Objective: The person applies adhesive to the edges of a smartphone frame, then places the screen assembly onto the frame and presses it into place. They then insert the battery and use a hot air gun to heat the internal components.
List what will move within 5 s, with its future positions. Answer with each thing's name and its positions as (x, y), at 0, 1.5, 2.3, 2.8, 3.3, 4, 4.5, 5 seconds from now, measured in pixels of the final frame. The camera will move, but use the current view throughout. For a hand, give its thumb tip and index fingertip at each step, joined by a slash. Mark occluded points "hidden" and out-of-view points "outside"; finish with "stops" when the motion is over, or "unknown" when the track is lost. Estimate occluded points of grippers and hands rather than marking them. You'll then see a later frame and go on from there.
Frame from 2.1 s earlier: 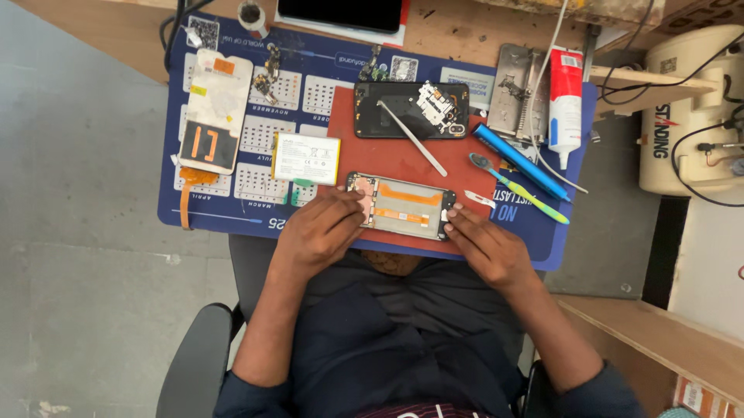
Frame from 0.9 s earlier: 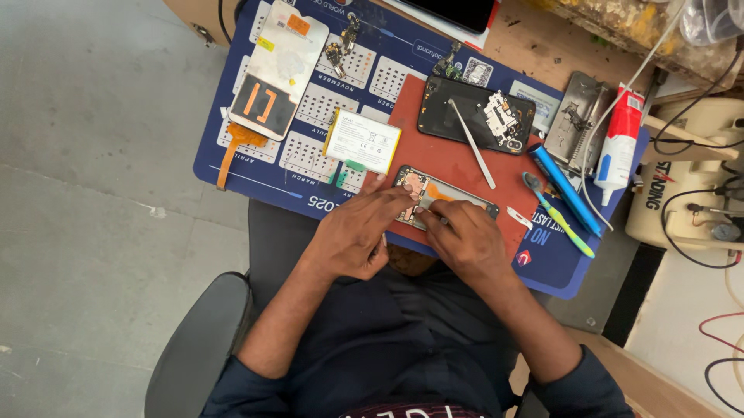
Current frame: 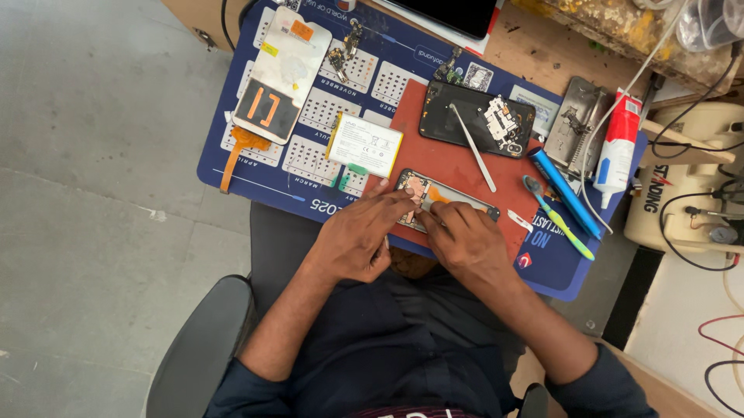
white phone battery: (365, 145) (365, 145) (507, 205) (496, 224) (460, 218) (451, 218) (444, 205) (436, 192)
open smartphone frame: (442, 203) (441, 218) (449, 213) (459, 214) (452, 213) (449, 212) (445, 207) (436, 201)
left hand: (382, 239)/(412, 201) (374, 237)/(397, 203) (413, 226)/(416, 218) (407, 225)/(420, 203) (406, 232)/(414, 222) (416, 232)/(416, 219) (410, 240)/(429, 211) (408, 240)/(427, 211)
right hand: (430, 233)/(422, 211) (404, 162)/(382, 115) (510, 211)/(514, 194) (501, 232)/(507, 213) (467, 221)/(467, 192) (451, 224)/(456, 191) (445, 217)/(433, 199) (437, 216)/(428, 191)

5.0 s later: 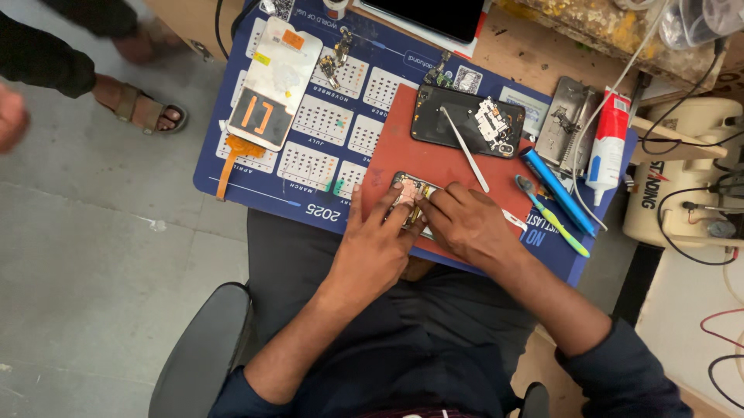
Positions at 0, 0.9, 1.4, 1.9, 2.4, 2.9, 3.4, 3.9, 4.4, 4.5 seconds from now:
white phone battery: (428, 197) (435, 205) (435, 205) (437, 206) (434, 228) stops
open smartphone frame: (428, 206) (435, 210) (433, 210) (432, 208) (442, 210) (443, 217) (430, 222) stops
black and silver motherboard cover: (489, 122) (489, 122) (489, 122) (489, 122) (489, 122) (491, 121) (509, 167) (427, 206) (408, 205) (408, 206)
left hand: (402, 246)/(420, 216) (387, 254)/(410, 221) (383, 257)/(408, 230) (383, 259)/(410, 234) (380, 252)/(403, 229) (376, 250)/(404, 216) (414, 237)/(415, 209) (400, 202)/(394, 194) (356, 225)/(357, 211) (359, 229)/(361, 213)
right hand: (431, 221)/(420, 196) (434, 232)/(425, 219) (428, 237)/(416, 223) (428, 237)/(412, 223) (427, 251)/(420, 234) (493, 144)/(515, 121) (492, 173)/(506, 170) (422, 212)/(419, 187) (408, 210)/(419, 193) (407, 210)/(419, 190)

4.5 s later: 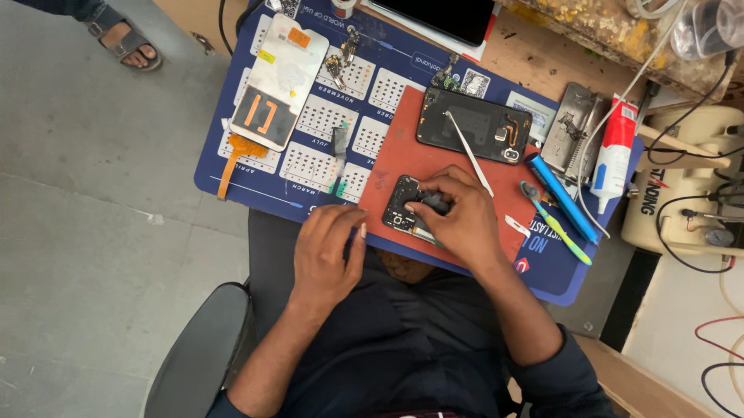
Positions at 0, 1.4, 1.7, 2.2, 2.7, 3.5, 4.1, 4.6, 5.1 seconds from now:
open smartphone frame: (430, 223) (422, 209) (453, 220) (452, 220) (454, 217) (446, 217) stops
metal tweezers: (470, 154) (470, 154) (470, 154) (465, 151) (459, 183) stops
blue electric screwdriver: (564, 199) (564, 199) (564, 199) (564, 199) (564, 199) (603, 124) (553, 108) (528, 148) (530, 143)
left hand: (361, 226)/(363, 211) (392, 254)/(399, 216) (395, 257)/(411, 210) (401, 250)/(410, 206) (402, 251)/(412, 206) (407, 254)/(415, 208) (419, 246)/(420, 204) (407, 204)/(414, 191) (424, 169)/(422, 160)
right hand: (409, 209)/(421, 189) (417, 214)/(411, 192) (515, 199)/(522, 183) (473, 177)/(487, 165) (518, 193)/(529, 185) (569, 123)/(635, 108) (534, 105)/(577, 89) (524, 145)/(548, 128) (522, 141)/(546, 120)

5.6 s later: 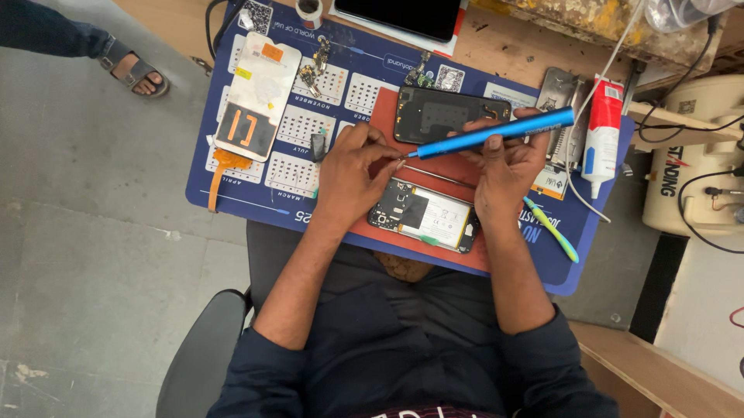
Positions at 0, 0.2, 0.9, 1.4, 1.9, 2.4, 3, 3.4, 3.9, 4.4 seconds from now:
blue electric screwdriver: (493, 134) (498, 135) (499, 136) (499, 138) (501, 141) (521, 163) (464, 153) (449, 155) (451, 161) (486, 183)
left hand: (400, 165)/(398, 156) (400, 165)/(396, 157) (397, 164)/(395, 155) (398, 163)/(396, 155) (398, 166)/(397, 156) (393, 229)/(396, 224) (392, 246)/(395, 226) (392, 243)/(393, 233) (395, 237)/(393, 230) (394, 225)/(393, 219)
right hand: (493, 133)/(518, 110) (499, 134)/(520, 112) (500, 136)/(524, 112) (496, 138)/(524, 114) (495, 144)/(525, 119) (511, 161)/(573, 133) (446, 160)/(527, 127) (432, 162)/(502, 128) (437, 165)/(510, 134) (476, 183)/(563, 146)

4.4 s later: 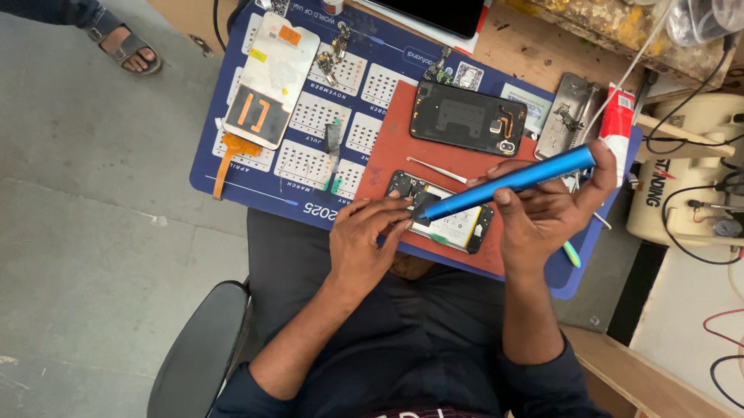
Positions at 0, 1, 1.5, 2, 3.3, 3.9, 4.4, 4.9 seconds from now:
blue electric screwdriver: (509, 185) (500, 184) (500, 185) (502, 185) (440, 167) (442, 164) (441, 166) (520, 169)
right hand: (498, 184)/(588, 152) (488, 185)/(571, 150) (488, 187)/(568, 151) (490, 186)/(574, 151) (415, 176)/(467, 150) (416, 175)/(472, 145) (416, 176)/(471, 150) (491, 169)/(597, 146)

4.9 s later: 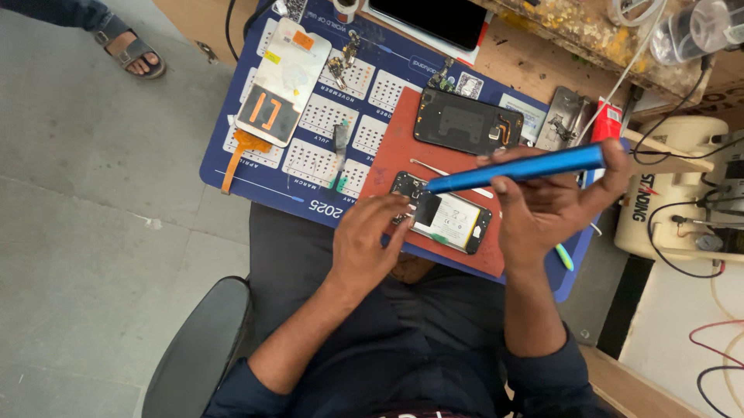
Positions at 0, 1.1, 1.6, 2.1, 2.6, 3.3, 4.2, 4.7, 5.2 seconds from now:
blue electric screwdriver: (520, 171) (528, 188) (548, 191) (544, 191) (507, 185) (451, 176) (503, 192) (504, 194) (499, 198)
left hand: (411, 220)/(408, 204) (419, 215)/(418, 205) (403, 243)/(401, 212) (406, 272)/(412, 228) (409, 259)/(405, 217) (404, 258)/(406, 214) (412, 232)/(398, 211) (409, 231)/(398, 211) (409, 232)/(400, 223)
right hand: (492, 170)/(593, 149) (510, 185)/(624, 163) (526, 188)/(645, 173) (525, 186)/(640, 172) (488, 188)/(585, 168) (432, 184)/(499, 148) (489, 190)/(582, 157) (492, 194)/(580, 161) (481, 203)/(563, 167)

